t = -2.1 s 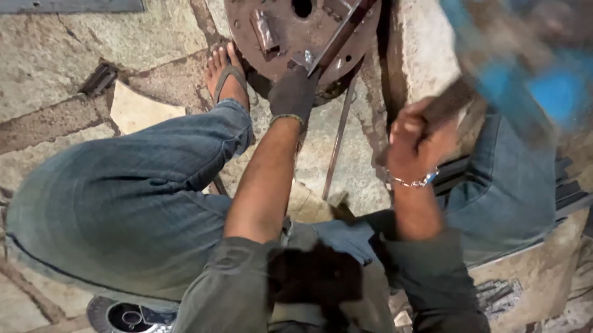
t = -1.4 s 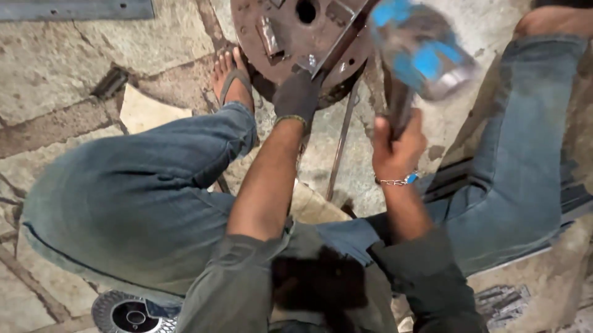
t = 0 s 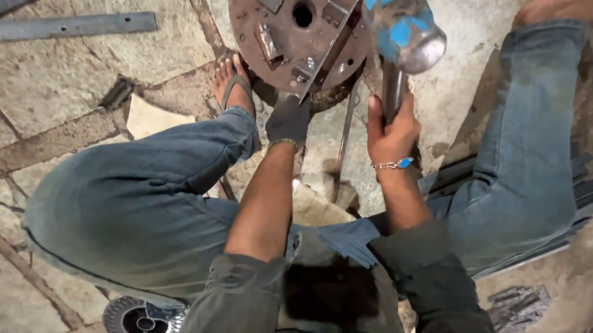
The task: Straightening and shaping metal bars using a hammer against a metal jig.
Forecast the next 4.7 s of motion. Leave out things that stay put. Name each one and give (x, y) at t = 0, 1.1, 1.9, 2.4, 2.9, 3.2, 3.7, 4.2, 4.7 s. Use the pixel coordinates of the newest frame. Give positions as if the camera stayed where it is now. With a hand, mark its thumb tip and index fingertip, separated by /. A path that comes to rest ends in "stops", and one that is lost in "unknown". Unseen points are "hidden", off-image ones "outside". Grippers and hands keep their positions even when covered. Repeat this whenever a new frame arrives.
blue-headed hammer: (395, 74) (456, 87) (470, 106) stops
flat steel bar with holes: (330, 48) (346, 54) (482, 78) (485, 114) (466, 122) (477, 125) (476, 126) (464, 126) (464, 126)
thin rusty metal rod: (346, 134) (346, 134) (346, 134) (349, 155) (345, 151) (371, 149) (406, 114) (402, 117) (405, 121)
left hand: (308, 97)/(297, 107) (357, 131)/(358, 144) (380, 158)/(379, 154) (371, 145)/(357, 141) (365, 161)/(354, 162) (394, 162)/(383, 161) (457, 109)/(463, 95) (448, 102)/(449, 93) (454, 104)/(455, 97)
right hand: (369, 97)/(399, 77) (418, 94)/(434, 86) (457, 120)/(457, 122) (448, 178)/(450, 170) (446, 165)/(451, 156) (456, 165)/(459, 158) (455, 157)/(457, 155) (447, 157)/(448, 153) (446, 153)/(449, 150)

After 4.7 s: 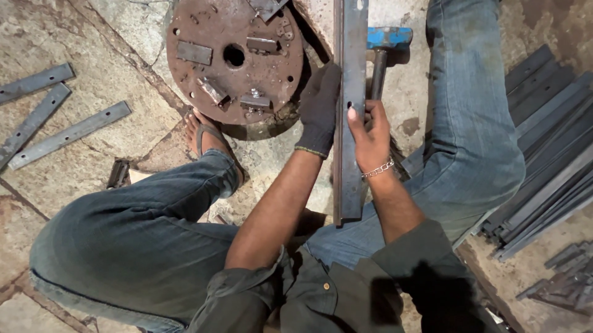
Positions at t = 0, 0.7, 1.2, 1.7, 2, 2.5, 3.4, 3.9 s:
flat steel bar with holes: (354, 83) (357, 84) (356, 86) (355, 85) (355, 85) (393, 89) (354, 90) (353, 90)
right hand: (350, 112)/(356, 109) (352, 111)/(358, 109) (351, 110)/(357, 109) (351, 111)/(357, 109) (351, 111)/(356, 108) (414, 99)/(368, 98) (351, 111)/(354, 110) (349, 111)/(353, 111)

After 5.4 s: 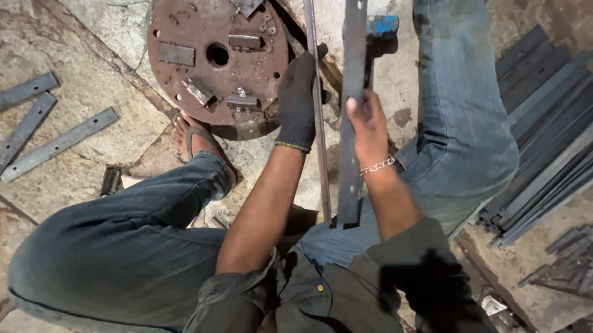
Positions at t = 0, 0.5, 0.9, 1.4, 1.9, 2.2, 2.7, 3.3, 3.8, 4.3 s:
flat steel bar with holes: (353, 83) (338, 80) (339, 81) (340, 82) (340, 81) (338, 82) (336, 83) (337, 84) (336, 85) (346, 86)
thin rusty metal rod: (318, 104) (317, 104) (325, 100) (330, 98) (331, 96) (336, 96) (331, 97) (330, 96) (331, 98) (303, 109)
left hand: (307, 56)/(321, 50) (313, 61)/(323, 60) (314, 63)/(325, 63) (317, 63)/(324, 62) (316, 64)/(323, 60) (315, 62)/(324, 62) (309, 61)/(319, 61) (314, 63)/(323, 63) (310, 66)/(321, 63) (297, 90)/(295, 93)
right hand: (350, 102)/(352, 94) (335, 105)/(341, 94) (336, 102)/(342, 91) (336, 102)/(341, 91) (336, 101)/(342, 90) (333, 104)/(341, 94) (332, 105)/(339, 93) (334, 104)/(340, 92) (332, 105)/(339, 93) (343, 102)/(350, 93)

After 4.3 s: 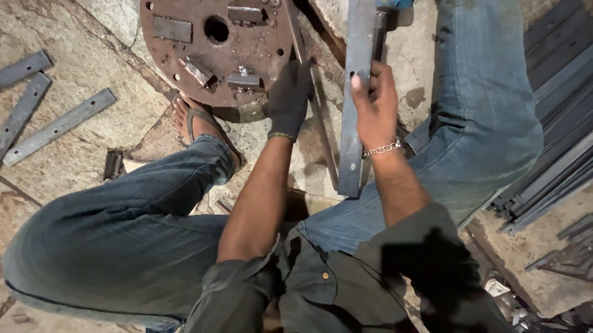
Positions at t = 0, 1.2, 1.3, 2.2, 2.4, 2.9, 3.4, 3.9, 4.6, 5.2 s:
blue-headed hammer: (381, 30) (381, 30) (381, 30) (379, 51) (371, 50) (310, 19) (303, 50) (291, 58) (292, 56) (290, 49)
flat steel bar with holes: (358, 60) (315, 49) (305, 48) (264, 68) (263, 53) (265, 45) (254, 51) (257, 55) (260, 67) (258, 66)
thin rusty metal rod: (310, 88) (265, 109) stops
left hand: (302, 65)/(301, 68) (297, 93)/(315, 115) (282, 88)/(308, 112) (264, 107)/(260, 109) (264, 108)/(265, 118) (264, 104)/(258, 109) (261, 97)/(256, 109) (260, 98)/(261, 106) (267, 109)/(265, 121) (262, 117)/(262, 125)
right hand: (353, 79)/(361, 69) (315, 72)/(321, 51) (306, 63)/(315, 48) (366, 74)/(385, 69) (363, 62)/(363, 70) (300, 65)/(318, 68) (300, 79)/(314, 69) (279, 81)/(303, 59) (290, 80)/(309, 67) (283, 68)/(302, 60)

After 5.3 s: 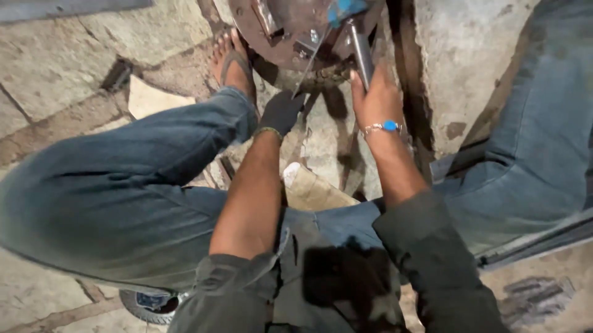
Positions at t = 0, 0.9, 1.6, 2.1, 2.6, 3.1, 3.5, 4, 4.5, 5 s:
blue-headed hammer: (359, 44) (371, 78) (458, 74) (520, 77) stops
flat steel bar with holes: (320, 42) (334, 29) (363, 3) (381, 23) (410, 15) (519, 101) (498, 83) (505, 93) (498, 86) (499, 89)
thin rusty metal rod: (352, 139) (352, 139) (352, 139) (352, 139) (352, 139) (397, 124) (420, 127) (519, 138) (536, 141) (549, 150)
left hand: (302, 94)/(298, 103) (320, 78)/(316, 81) (331, 93)/(322, 95) (378, 110)/(373, 107) (381, 148)/(385, 131) (378, 124)/(370, 117) (388, 123)/(375, 113) (465, 56)/(463, 36) (476, 63)/(478, 55) (481, 70)/(486, 53)
right hand: (357, 76)/(379, 71) (359, 109)/(379, 103) (423, 102)/(433, 106) (459, 82)/(486, 71) (409, 65)/(418, 65) (478, 139)/(483, 126) (467, 125)/(478, 117) (484, 121)/(480, 119) (482, 110)/(475, 112) (487, 108)/(480, 108)

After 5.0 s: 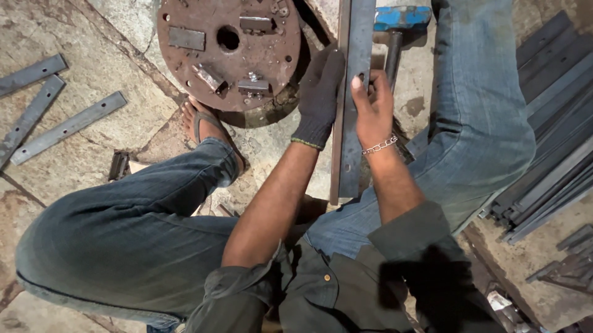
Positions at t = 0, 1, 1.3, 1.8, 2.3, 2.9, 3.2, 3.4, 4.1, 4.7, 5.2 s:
flat steel bar with holes: (358, 63) (360, 67) (386, 70) (358, 66) (358, 66) (358, 67) (360, 65) (365, 64) (380, 70) (334, 76) (318, 74)
thin rusty metal rod: (340, 83) (337, 85) (328, 83) (335, 85) (340, 86) (340, 89) (342, 89) (347, 91) (317, 100) (310, 128) (312, 132)
left hand: (336, 56)/(340, 44) (332, 54)/(341, 55) (319, 50)/(328, 42) (328, 54)/(332, 44) (334, 55)/(340, 44) (336, 57)/(342, 46) (339, 58)/(343, 48) (344, 61)/(346, 52) (317, 98)/(311, 99) (311, 132)/(300, 131) (302, 124)/(300, 131)
right hand: (355, 80)/(357, 83) (361, 84)/(361, 80) (391, 82)/(355, 77) (354, 85)/(360, 83) (353, 83)/(357, 83) (354, 84)/(359, 81) (356, 83)/(360, 81) (361, 80)/(365, 82) (376, 80)/(382, 79) (332, 88)/(338, 87) (314, 93)/(321, 90)

